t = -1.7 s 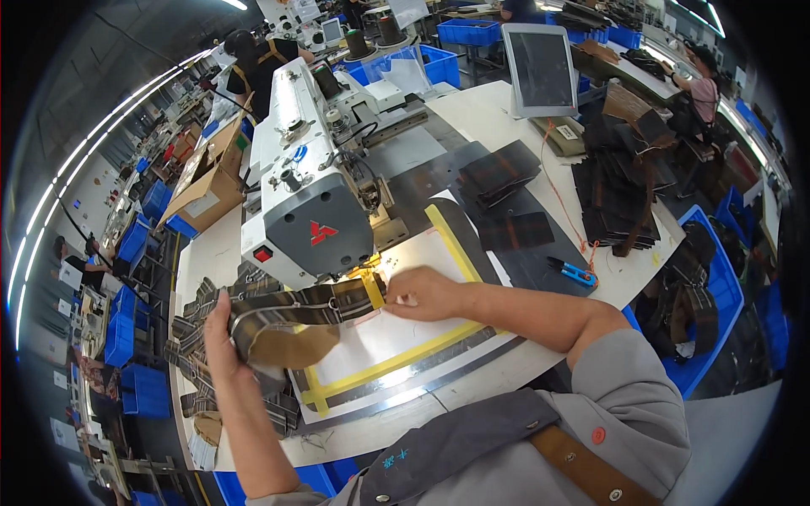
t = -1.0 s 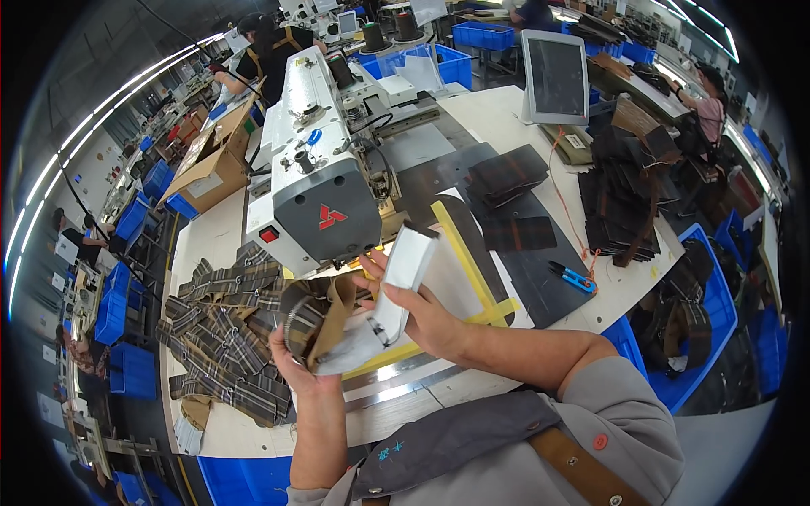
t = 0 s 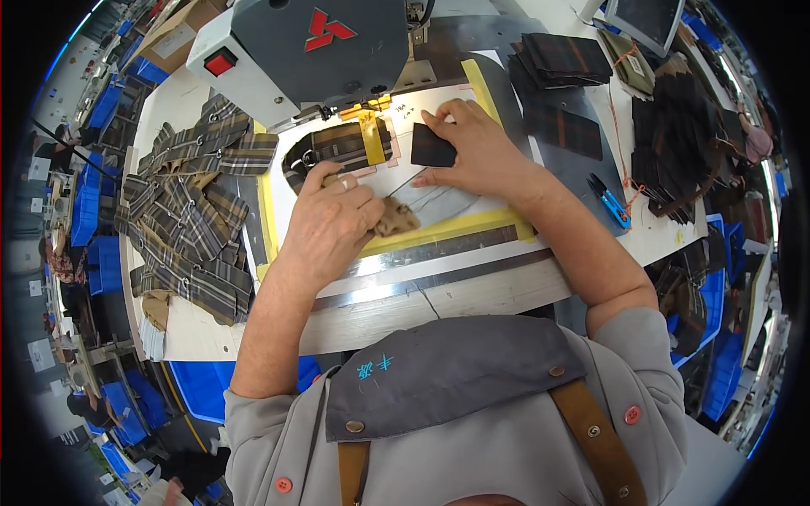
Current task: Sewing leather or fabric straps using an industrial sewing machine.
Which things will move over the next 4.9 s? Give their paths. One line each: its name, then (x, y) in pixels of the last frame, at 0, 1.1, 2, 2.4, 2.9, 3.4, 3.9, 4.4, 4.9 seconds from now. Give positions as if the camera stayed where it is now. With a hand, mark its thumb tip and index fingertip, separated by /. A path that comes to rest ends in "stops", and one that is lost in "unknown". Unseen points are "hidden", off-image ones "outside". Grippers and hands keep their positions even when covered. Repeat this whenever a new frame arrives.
plaid strap with dark end piece: (332, 152) (313, 162) (324, 151) (320, 145) (320, 150) (329, 151) (320, 152) (316, 149) (316, 145)
left hand: (361, 226)/(368, 215) (387, 122)/(365, 119) (400, 202)/(392, 188) (383, 173)/(374, 157) (375, 183)/(374, 141) (418, 206)/(414, 193) (387, 173)/(374, 136) (386, 175)/(382, 142) (395, 172)/(388, 146)
right hand: (418, 180)/(426, 117) (436, 148)/(414, 132) (415, 140)/(393, 137) (415, 142)/(395, 138) (411, 142)/(392, 138) (408, 142)/(397, 139) (411, 146)/(394, 139) (413, 146)/(395, 140) (414, 140)/(396, 133)

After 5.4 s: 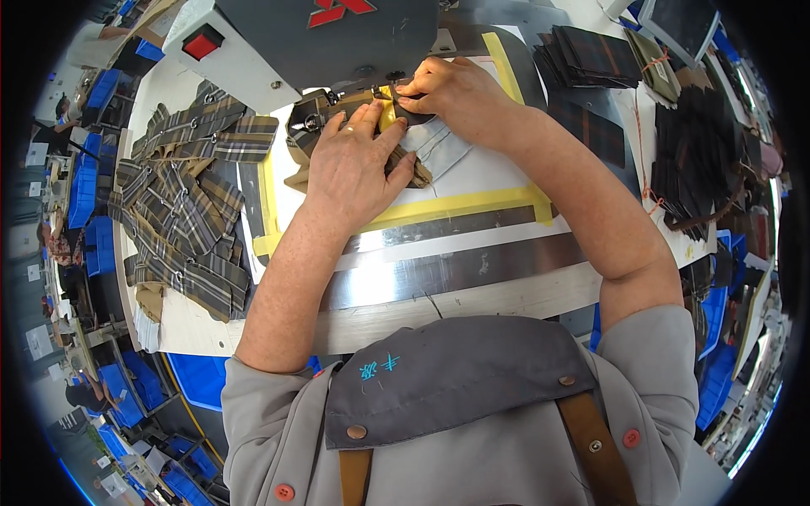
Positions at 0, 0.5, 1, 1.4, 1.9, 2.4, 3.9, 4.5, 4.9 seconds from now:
plaid strap with dark end piece: (323, 116) (323, 119) (340, 104) (326, 143) (522, 261) (676, 335) hidden hidden hidden
plaid strap with metal rings: hidden hidden hidden hidden hidden hidden (202, 271) (235, 205) (252, 178)
left hand: (405, 154)/(396, 122) (423, 179)/(405, 142) (404, 226)/(407, 198) (380, 253)/(381, 229) (349, 247)/(351, 222) (351, 243)/(354, 219) (206, 295)/(196, 269) (298, 171)/(291, 165) (355, 143)/(335, 124)
right hand: (423, 109)/(404, 104) (422, 91)/(408, 90) (409, 77)/(397, 69) (397, 124)/(388, 119) (596, 216)/(570, 186) (698, 340)/(706, 329) (464, 246)/(446, 228) (422, 230)/(404, 211) (417, 181)/(401, 159)

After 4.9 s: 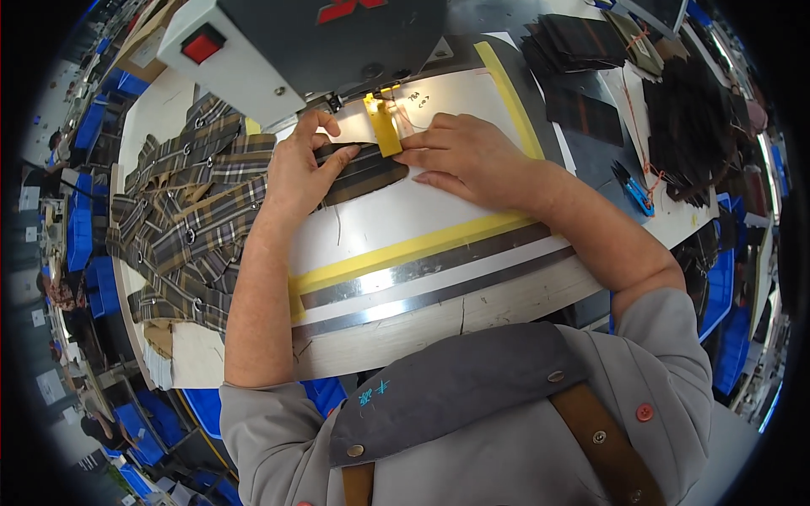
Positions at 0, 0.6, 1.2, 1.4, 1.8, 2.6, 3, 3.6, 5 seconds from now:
plaid strap with metal rings: (253, 199) (240, 174) (244, 170) (246, 171) (244, 175) (237, 184) (239, 195) (247, 188) (244, 181)
left hand: (354, 152)/(332, 135) (358, 144)/(347, 135) (360, 146)/(343, 136) (362, 143)/(345, 132) (362, 146)/(346, 133) (364, 163)/(367, 147) (368, 177)/(367, 155) (365, 179)/(369, 154) (361, 172)/(357, 149)
right hand: (423, 183)/(404, 163) (411, 170)/(404, 147) (411, 165)/(406, 146) (411, 163)/(405, 145) (409, 166)/(406, 145) (420, 153)/(408, 136) (419, 155)/(407, 140) (416, 164)/(410, 138) (417, 157)/(414, 139)

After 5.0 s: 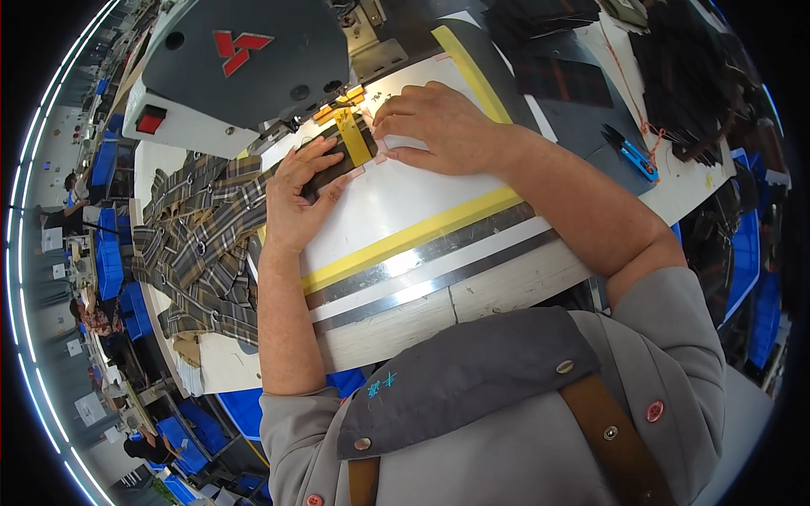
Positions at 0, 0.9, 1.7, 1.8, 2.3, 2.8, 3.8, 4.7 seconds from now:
plaid strap with metal rings: (234, 206) (251, 203) (251, 206) (251, 206) (251, 206) (247, 211) (255, 202) (246, 208)
dark rectangular patch with red stripe: (564, 80) (548, 72) (388, 144) (379, 144) (407, 88) (385, 126) stops
left hand: (342, 180)/(336, 158) (352, 111)/(343, 118) (384, 160)/(372, 171) (376, 154)/(370, 170) (432, 207)/(412, 146) (370, 160)/(342, 133) (387, 198)/(368, 145) (403, 196)/(381, 142)
right hand: (391, 157)/(386, 139) (547, 83)/(558, 57) (391, 155)/(365, 107) (406, 175)/(364, 122) (434, 102)/(392, 88) (415, 124)/(373, 128) (406, 126)/(376, 125) (402, 119)/(386, 124)

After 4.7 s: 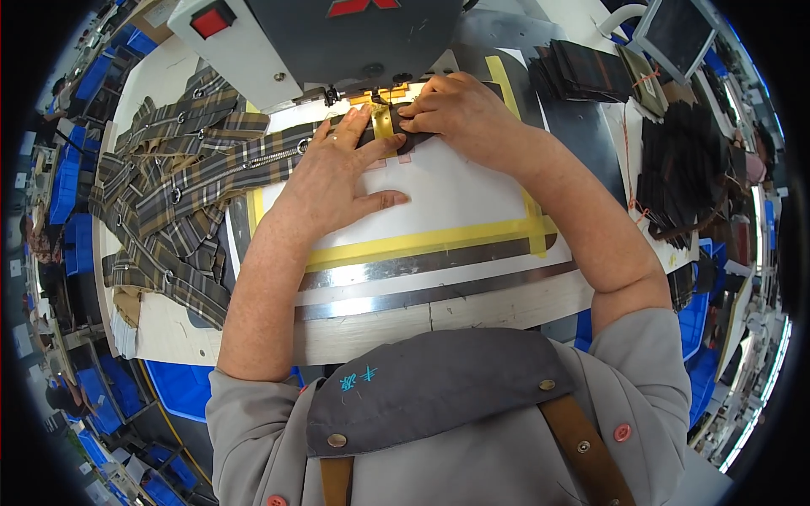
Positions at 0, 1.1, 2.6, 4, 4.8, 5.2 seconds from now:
plaid strap with metal rings: (240, 164) (224, 140) (251, 257) (225, 197) (214, 168) (211, 169)
dark rectangular patch with red stripe: (415, 123) (408, 92) (405, 166) hidden hidden hidden
left hand: (407, 201)/(399, 142) (376, 179)/(368, 139) (256, 284)/(236, 270) (335, 148)/(305, 157) (334, 123)/(307, 130) (332, 122)/(304, 124)
right hand: (428, 126)/(410, 126) (426, 91)/(398, 93) (433, 253)/(426, 228) (415, 174)/(408, 152) (401, 162)/(398, 141) (398, 170)/(395, 146)

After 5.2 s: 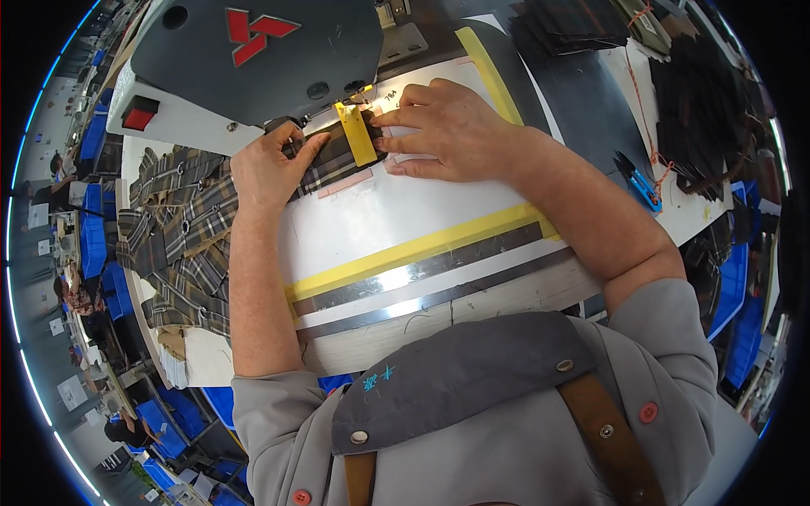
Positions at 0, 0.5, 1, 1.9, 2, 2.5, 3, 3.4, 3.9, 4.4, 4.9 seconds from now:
plaid strap with metal rings: (218, 209) (236, 196) (227, 202) (215, 212) (210, 216) (239, 199) (162, 199) (222, 210) (258, 217) (272, 172) (285, 172)
dark rectangular patch with red stripe: hidden hidden hidden hidden hidden hidden hidden (437, 162) (426, 113) (432, 118) (408, 122)
left hand: (322, 136)/(296, 143) (359, 164)/(355, 135) (339, 157)/(340, 142) (336, 163)/(325, 145) (321, 171)/(295, 138) (214, 229)/(179, 206) (116, 214)/(125, 208) (200, 242)/(203, 215) (325, 238)/(340, 206) (361, 203)/(355, 186) (395, 217)/(373, 199)
right hand: (396, 171)/(389, 146) (403, 167)/(398, 154) (404, 159)/(397, 143) (402, 154)/(395, 145) (406, 153)/(398, 144) (414, 140)/(401, 133) (395, 286)/(396, 276) (404, 164)/(355, 161) (415, 153)/(386, 148) (430, 153)/(411, 112) (411, 146)/(393, 115)

